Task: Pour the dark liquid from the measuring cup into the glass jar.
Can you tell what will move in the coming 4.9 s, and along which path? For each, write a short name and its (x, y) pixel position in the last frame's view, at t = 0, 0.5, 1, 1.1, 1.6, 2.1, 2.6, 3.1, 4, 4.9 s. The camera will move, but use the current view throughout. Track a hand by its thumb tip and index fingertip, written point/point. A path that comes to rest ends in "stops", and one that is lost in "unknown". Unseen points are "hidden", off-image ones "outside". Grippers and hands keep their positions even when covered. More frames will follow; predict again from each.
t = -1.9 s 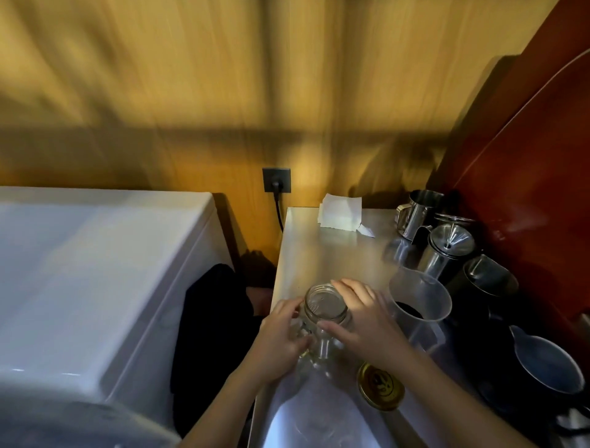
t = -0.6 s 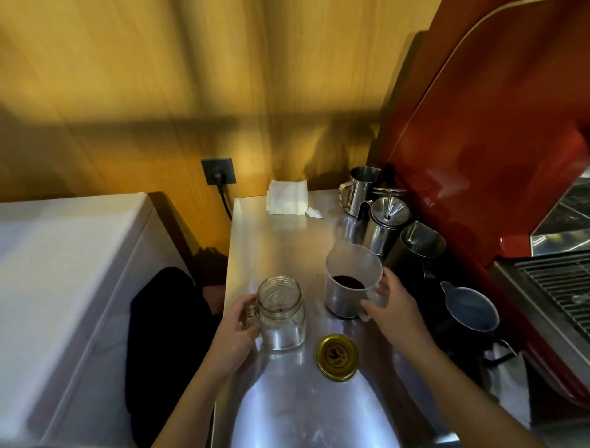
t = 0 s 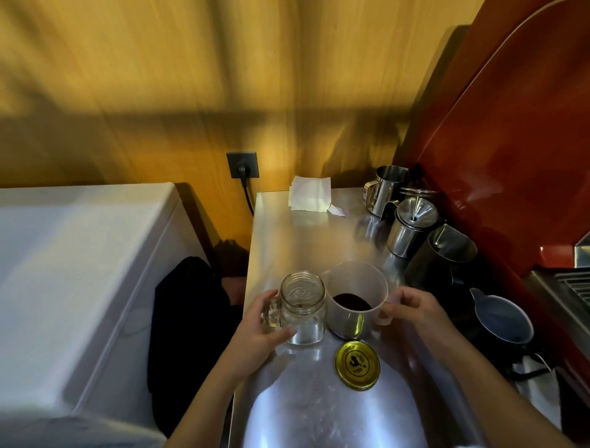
translucent plastic measuring cup: (355, 299) (362, 275) (357, 263) (353, 259) (338, 262) (327, 261) (319, 259) (317, 258) (314, 253) (310, 250)
left hand: (302, 331)/(285, 290) (307, 331)/(280, 288) (320, 327)/(289, 278) (319, 327)/(291, 279) (322, 326)/(288, 279) stops
right hand: (380, 309)/(388, 311) (390, 265)/(383, 271) (373, 228)/(366, 231) (358, 228)/(356, 228) (322, 239)/(330, 236) (302, 241)/(317, 237) (292, 247)/(303, 235) (295, 256)/(310, 243) (297, 262)/(311, 247) (296, 264)/(310, 251)

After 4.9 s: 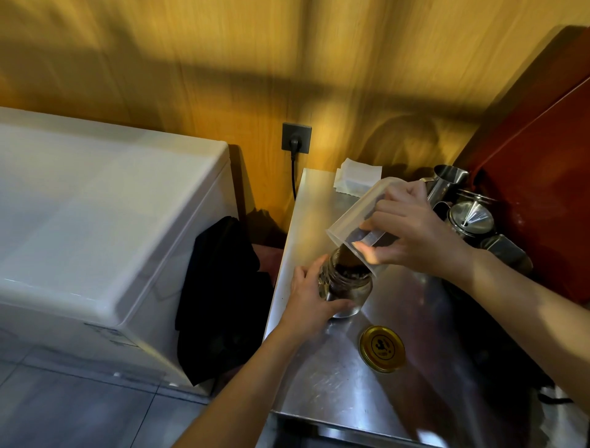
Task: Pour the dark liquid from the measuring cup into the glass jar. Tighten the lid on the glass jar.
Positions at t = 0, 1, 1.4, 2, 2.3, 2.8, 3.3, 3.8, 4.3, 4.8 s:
translucent plastic measuring cup: (374, 224) (375, 222) (374, 221) (374, 220) (374, 222) (374, 224) (377, 228) (423, 252) (419, 290) (416, 290)
right hand: (354, 236)/(370, 227) (356, 234)/(371, 227) (355, 235)/(369, 226) (356, 240)/(370, 230) (357, 243)/(371, 234) (359, 251)/(372, 240) (364, 250)/(380, 241) (466, 230)/(459, 253) (461, 296)/(459, 300) (418, 339)/(438, 334)

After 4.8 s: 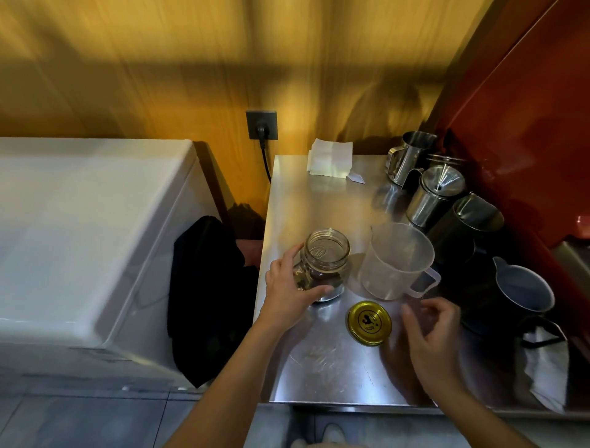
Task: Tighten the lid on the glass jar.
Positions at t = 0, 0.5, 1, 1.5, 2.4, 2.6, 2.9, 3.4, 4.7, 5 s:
gold metal jar lid: (369, 322) (366, 322) (344, 255) (328, 246) (328, 245) (327, 246) (330, 244) (326, 249) stops
left hand: (332, 286)/(302, 240) (331, 286)/(300, 242) (333, 285)/(306, 240) (344, 281)/(318, 238) (340, 277)/(320, 244) stops
right hand: (401, 308)/(419, 301) (351, 336)/(362, 303) (331, 278)/(338, 236) (318, 266)/(315, 224) (320, 268)/(307, 225) (308, 265)/(318, 228) (333, 267)/(305, 223) (338, 267)/(295, 242) (329, 275)/(299, 247) (324, 281)/(299, 245)

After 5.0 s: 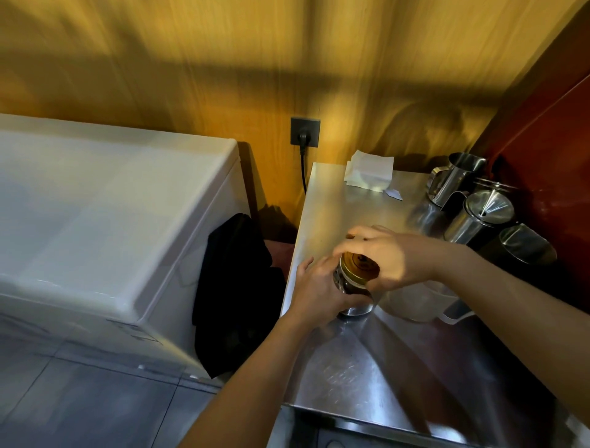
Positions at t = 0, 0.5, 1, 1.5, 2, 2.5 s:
left hand: (372, 292)/(353, 254) (371, 295)/(354, 251) (372, 299)/(359, 256) (368, 306)/(361, 263) (364, 312)/(362, 268) (372, 308)/(363, 269)
right hand: (358, 293)/(336, 254) (338, 271)/(363, 240) (341, 274)/(351, 245) (341, 290)/(348, 255) (340, 295)/(351, 260) (335, 288)/(357, 263)

